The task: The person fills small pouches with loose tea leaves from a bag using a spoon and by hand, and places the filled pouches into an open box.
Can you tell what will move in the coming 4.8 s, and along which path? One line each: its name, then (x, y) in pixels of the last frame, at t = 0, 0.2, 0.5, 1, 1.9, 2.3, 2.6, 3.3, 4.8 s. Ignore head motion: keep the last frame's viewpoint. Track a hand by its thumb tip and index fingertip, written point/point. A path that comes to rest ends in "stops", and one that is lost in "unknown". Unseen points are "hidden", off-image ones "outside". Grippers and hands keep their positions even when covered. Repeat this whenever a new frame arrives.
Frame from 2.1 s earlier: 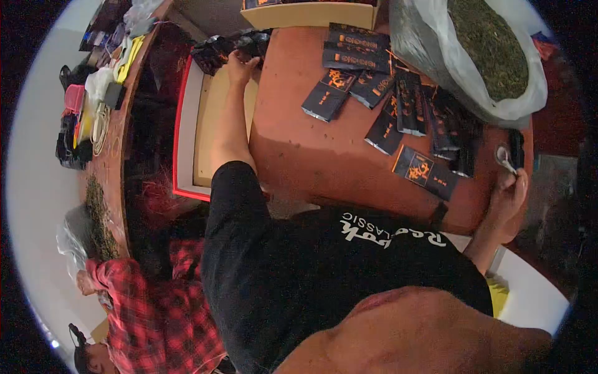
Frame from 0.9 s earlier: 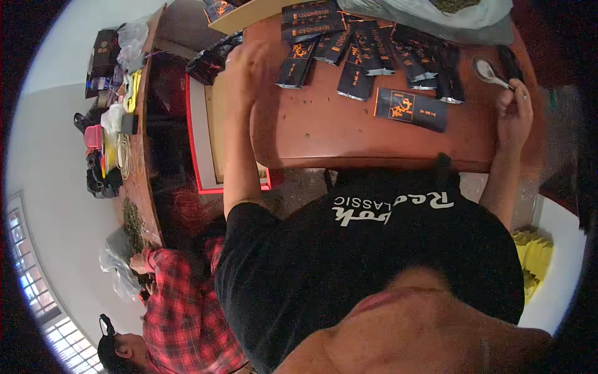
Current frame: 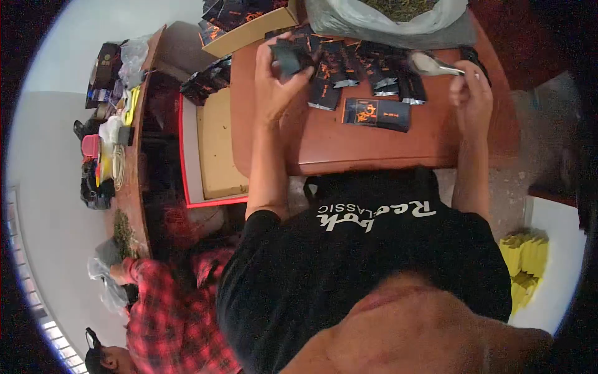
metal spoon: (433, 65) (410, 38) (373, 28) (383, 41) (405, 13) (407, 9) (408, 7) (410, 3) hidden
black and orange tea pouch: (291, 59) (326, 34) (336, 38) (361, 45) (348, 44) (346, 42) (345, 42) (347, 39) (352, 43)
left hand: (313, 72)/(287, 36) (341, 50)/(318, 11) (345, 53)/(328, 19) (350, 60)/(341, 33) (359, 56)/(339, 31) (356, 53)/(333, 28) (356, 51)/(331, 28) (356, 52)/(335, 31) (359, 55)/(340, 33)
right hand: (469, 69)/(456, 63) (458, 46)/(442, 37) (409, 38)/(397, 31) (402, 26)/(390, 29) (438, 4)/(423, 4) outside/(394, 4) outside outside outside/(415, 4)

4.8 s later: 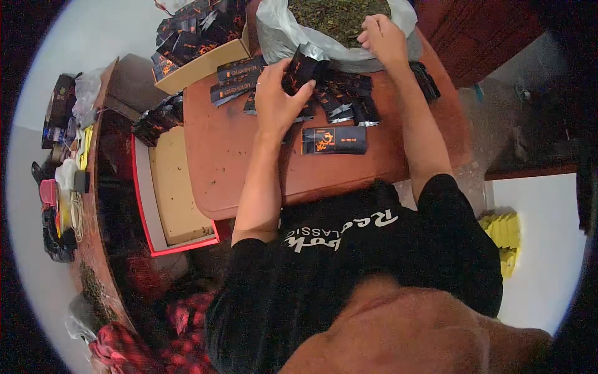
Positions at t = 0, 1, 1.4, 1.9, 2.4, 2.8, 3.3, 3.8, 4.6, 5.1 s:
metal spoon: hidden (337, 42) (362, 28) (391, 15) (357, 21) (361, 27) (365, 34) (358, 27) (356, 37) (354, 43)
right hand: (367, 18)/(364, 25) (370, 22)/(360, 26) (326, 62)/(321, 57) (402, 10)/(400, 8) (362, 20)/(361, 15) (369, 23)/(363, 26) (386, 20)/(376, 22) (385, 15)/(372, 18) (327, 51)/(327, 46) (365, 22)/(362, 26)

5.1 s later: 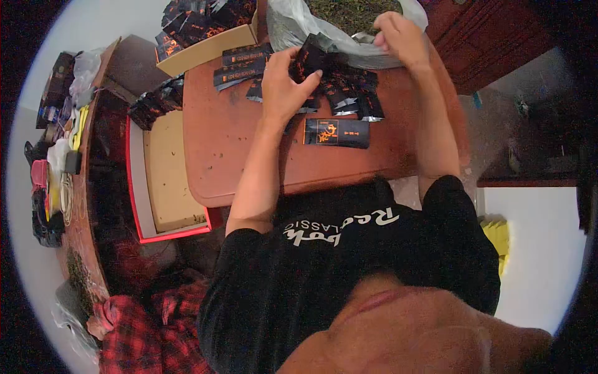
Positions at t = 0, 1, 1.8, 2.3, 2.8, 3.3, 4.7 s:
metal spoon: (365, 38) (348, 31) (399, 58) (413, 58) (413, 58) (413, 61) (399, 61)
black and orange tea pouch: (309, 59) (309, 57) (287, 49) (146, 110) (156, 105) (160, 104) hidden
left hand: (318, 73)/(300, 52) (318, 73)/(298, 51) (297, 70)/(270, 48) (158, 113)/(142, 114) (167, 110)/(152, 114) (173, 110)/(158, 110) (320, 41)/(331, 32)
right hand: (379, 19)/(375, 23) (382, 15)/(372, 19) (431, 64)/(422, 59) (440, 65)/(432, 60) (440, 66)/(430, 62) (437, 70)/(430, 64) (429, 68)/(417, 64)

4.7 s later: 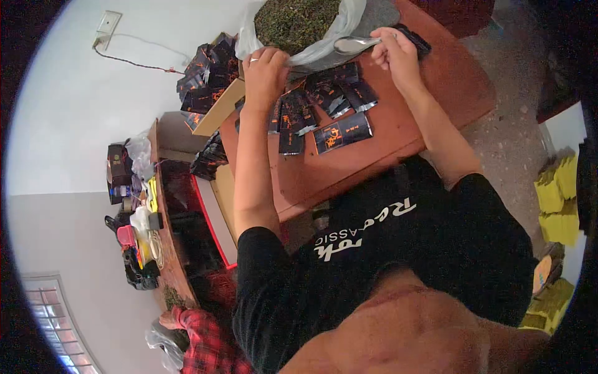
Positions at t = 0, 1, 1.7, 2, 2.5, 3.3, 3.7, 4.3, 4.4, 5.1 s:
metal spoon: (354, 44) (345, 52) (339, 23) (345, 25) (313, 27) (276, 48) (294, 28) (308, 31) (304, 26) hidden
plastic bag of loose tea leaves: (304, 28) (304, 31) (306, 29) (306, 32) (300, 37) (309, 34) (297, 32) (301, 31) (301, 34) (308, 58)
left hand: (286, 68)/(288, 57) (291, 77)/(293, 72) (303, 73)/(309, 64) (309, 78)/(311, 66) (272, 59)/(254, 54) (264, 62)/(251, 58) (273, 65)/(257, 60) (325, 69)/(323, 63) (325, 71)/(324, 63) unknown
right hand: (383, 32)/(372, 35) (371, 37)/(359, 41) (349, 19)/(353, 21) (357, 22)/(364, 25) (329, 7)/(329, 22) (279, 23)/(286, 37) (298, 4)/(306, 19) (304, 7)/(316, 18) (303, 2)/(315, 13) unknown

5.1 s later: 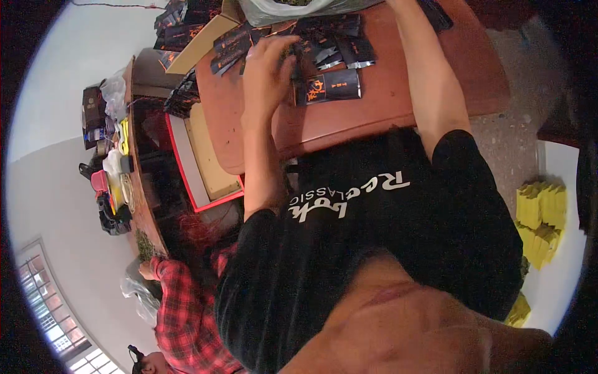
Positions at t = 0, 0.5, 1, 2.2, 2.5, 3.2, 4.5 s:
black and orange tea pouch: hidden (321, 46) (297, 39) outside outside outside outside

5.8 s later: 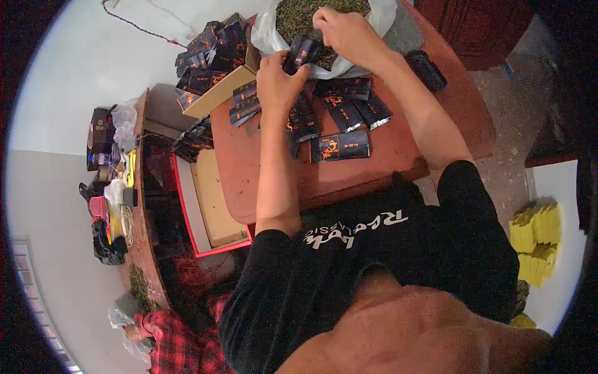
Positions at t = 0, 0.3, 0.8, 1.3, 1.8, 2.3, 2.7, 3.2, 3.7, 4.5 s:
metal spoon: (316, 34) (323, 37) (336, 43) (323, 55) (328, 27) (344, 30) (356, 32) (372, 36) (390, 40) (386, 40)
black and orange tea pouch: (300, 54) (298, 54) (292, 61) (292, 62) (295, 58) (299, 57) (295, 60) (257, 77) (186, 166) (193, 145)
left hand: (304, 68)/(284, 55) (304, 69)/(283, 56) (300, 72)/(280, 61) (301, 74)/(281, 63) (302, 71)/(278, 59) (304, 70)/(283, 57) (302, 73)/(284, 60) (266, 92)/(248, 78) (195, 169)/(185, 167) (202, 145)/(190, 149)
right hand: (317, 27)/(319, 23) (322, 35)/(316, 31) (343, 15)/(347, 27) (332, 29)/(331, 35) (346, 8)/(342, 18) (313, 35)/(311, 31) (318, 47)/(307, 36) (397, 38)/(391, 33) (417, 42)/(410, 35) (409, 38)/(403, 33)

